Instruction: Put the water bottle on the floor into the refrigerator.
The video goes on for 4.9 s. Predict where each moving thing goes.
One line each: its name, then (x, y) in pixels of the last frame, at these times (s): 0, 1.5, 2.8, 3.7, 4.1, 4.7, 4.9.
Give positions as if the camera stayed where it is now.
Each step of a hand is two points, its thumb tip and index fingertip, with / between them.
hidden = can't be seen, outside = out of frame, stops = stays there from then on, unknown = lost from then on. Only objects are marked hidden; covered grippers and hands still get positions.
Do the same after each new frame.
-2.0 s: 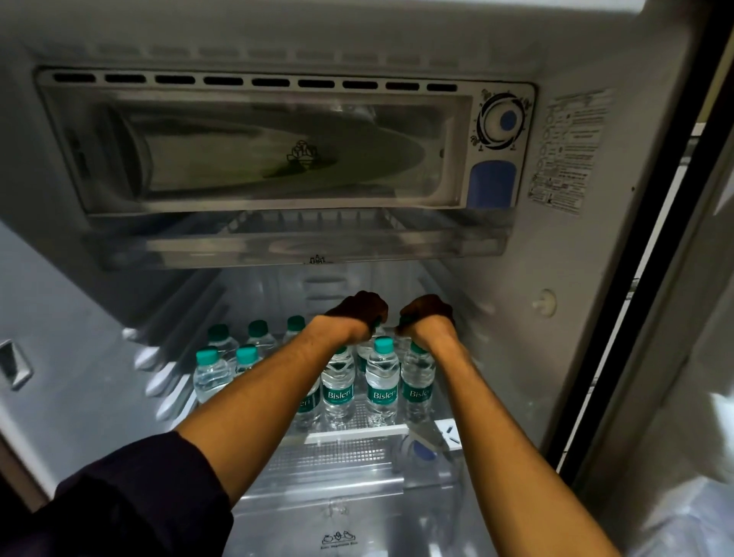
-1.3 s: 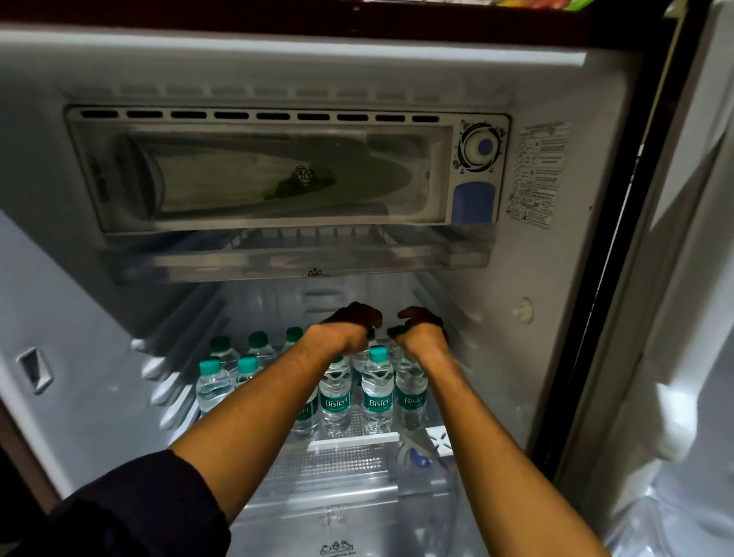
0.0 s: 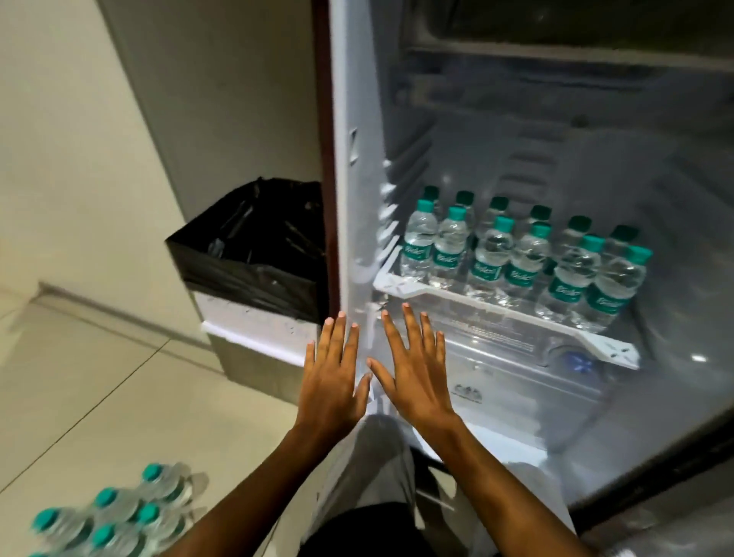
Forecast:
small teal-capped water bottle: hidden outside outside (302, 397) (380, 348) (477, 186) (484, 155)
small teal-capped water bottle: hidden outside (221, 501) (355, 366) (424, 328) (524, 193) (534, 170)
left hand: (371, 371)/(352, 327) outside outside (292, 381)/(293, 360) (378, 325)/(375, 305) (460, 195)/(460, 171) (460, 179)/(464, 151)
right hand: (367, 356)/(389, 309) outside (217, 494)/(210, 478) (345, 334)/(357, 333) (409, 298)/(413, 296) (514, 203)/(529, 180) (510, 194)/(534, 169)

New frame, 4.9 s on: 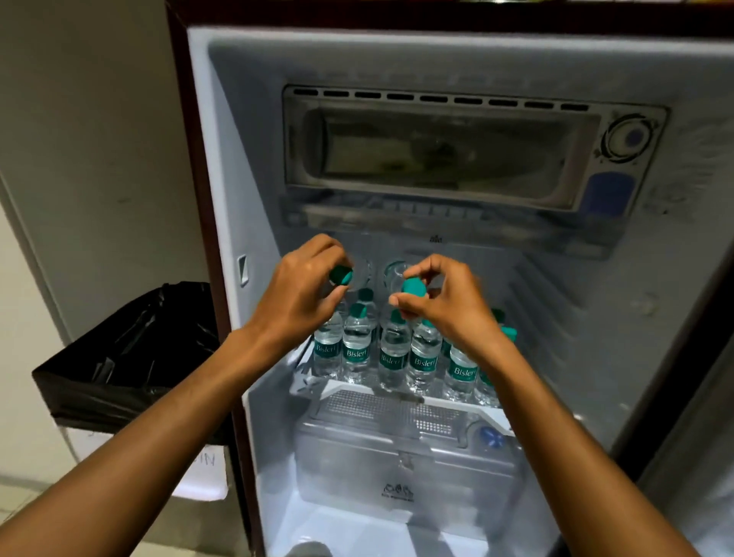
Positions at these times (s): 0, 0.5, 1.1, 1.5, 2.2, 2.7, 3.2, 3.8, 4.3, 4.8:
small teal-capped water bottle: (354, 277) (353, 261) (349, 269) (346, 284) stops
small teal-capped water bottle: (403, 281) (390, 263) (374, 269) (371, 281) stops
left hand: (346, 290)/(345, 268) (348, 280)/(346, 268) (348, 246)/(347, 246) (346, 269)/(353, 265) (351, 269)/(353, 271) (352, 273)/(352, 256) (346, 310)/(330, 287) (311, 434)/(286, 383) outside/(146, 550) outside
right hand: (390, 300)/(406, 278) (375, 278)/(389, 265) (367, 251)/(373, 255) (359, 270)/(366, 276) (359, 278)/(372, 278) (364, 265)/(376, 263) (368, 292)/(384, 255) (319, 407)/(335, 358) outside/(174, 503) outside

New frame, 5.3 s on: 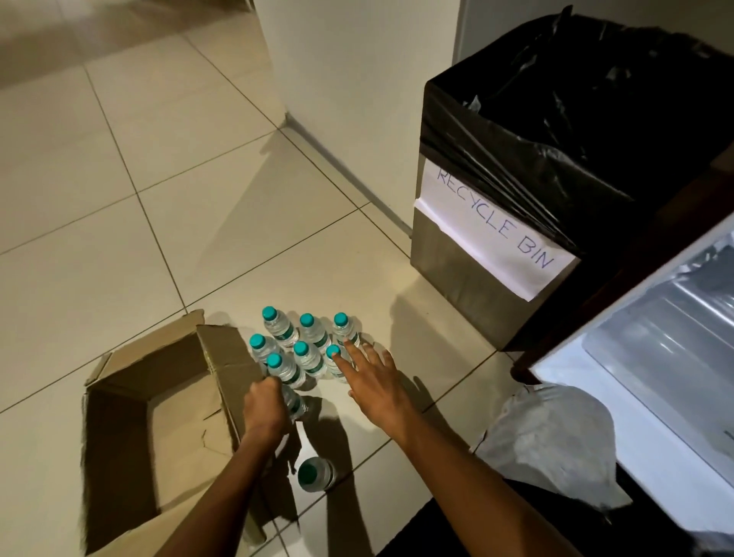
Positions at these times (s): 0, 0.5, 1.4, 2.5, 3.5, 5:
small teal-capped water bottle: (288, 402) (288, 400) (293, 407) (612, 350) hidden outside
small teal-capped water bottle: (338, 361) (338, 361) (409, 386) (733, 357) hidden outside
left hand: (285, 406)/(283, 394) (283, 400)/(282, 392) (293, 408)/(289, 390) (591, 310)/(616, 300) unknown
right hand: (355, 390)/(338, 348) (349, 378)/(321, 344) (422, 391)/(412, 367) outside unknown

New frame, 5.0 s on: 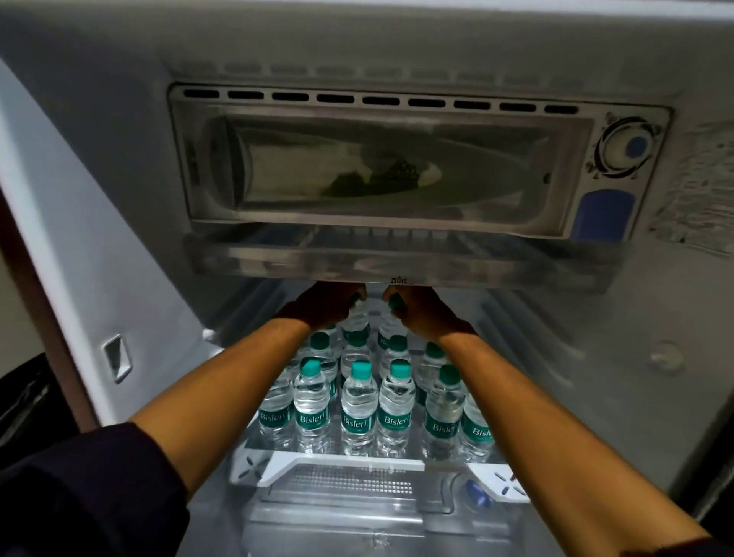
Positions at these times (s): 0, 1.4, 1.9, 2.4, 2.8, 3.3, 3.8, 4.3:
left hand: (351, 298)/(360, 296) (367, 323)/(365, 286) (320, 439)/(295, 383) outside/(228, 526) outside outside outside outside
right hand: (396, 308)/(387, 298) (391, 315)/(400, 278) (352, 401)/(372, 348) (273, 550)/(292, 473) outside outside outside outside

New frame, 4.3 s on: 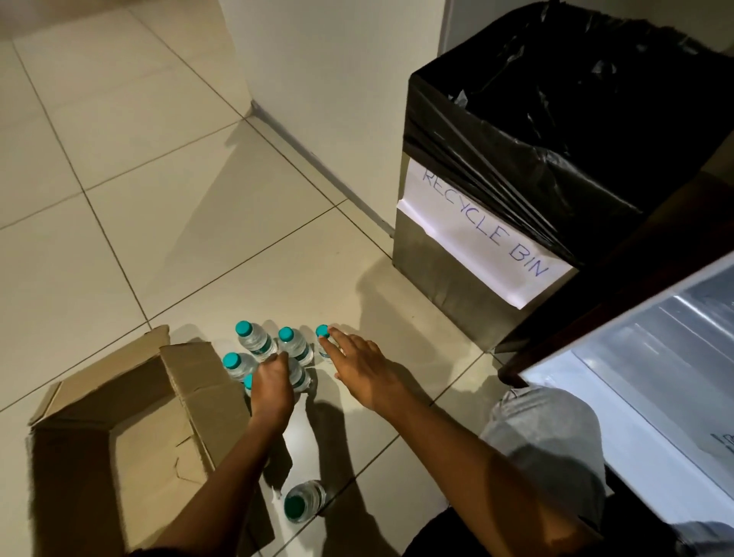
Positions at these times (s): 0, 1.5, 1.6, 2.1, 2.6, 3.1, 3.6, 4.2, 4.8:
small teal-capped water bottle: (294, 374) (298, 386) (310, 395) (435, 368) (656, 407) outside hidden hidden hidden
small teal-capped water bottle: (326, 342) (393, 384) (404, 379) (502, 372) (717, 421) outside hidden hidden hidden
left hand: (291, 384)/(290, 363) (289, 377)/(290, 373) (302, 375)/(304, 375) (422, 343)/(428, 325) (627, 347)/(650, 328) outside unknown
right hand: (344, 374)/(323, 333) (405, 393)/(400, 371) (413, 389)/(408, 368) (496, 361)/(497, 344) (717, 385)/(717, 357) outside unknown

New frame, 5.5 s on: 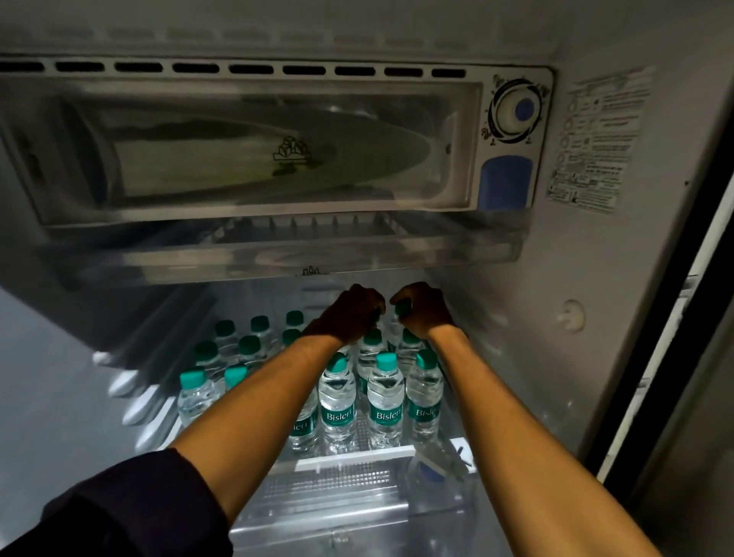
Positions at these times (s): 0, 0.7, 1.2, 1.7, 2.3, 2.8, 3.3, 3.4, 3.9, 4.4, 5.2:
small teal-capped water bottle: (399, 322) (386, 337) (386, 337) (386, 337) (386, 337) hidden hidden hidden hidden hidden hidden
left hand: (376, 309)/(381, 311) (376, 321)/(378, 299) (340, 329)/(336, 275) (252, 500)/(229, 430) outside outside unknown
right hand: (404, 315)/(393, 300) (385, 317)/(394, 293) (378, 326)/(401, 286) (270, 455)/(292, 389) outside outside outside outside outside outside outside

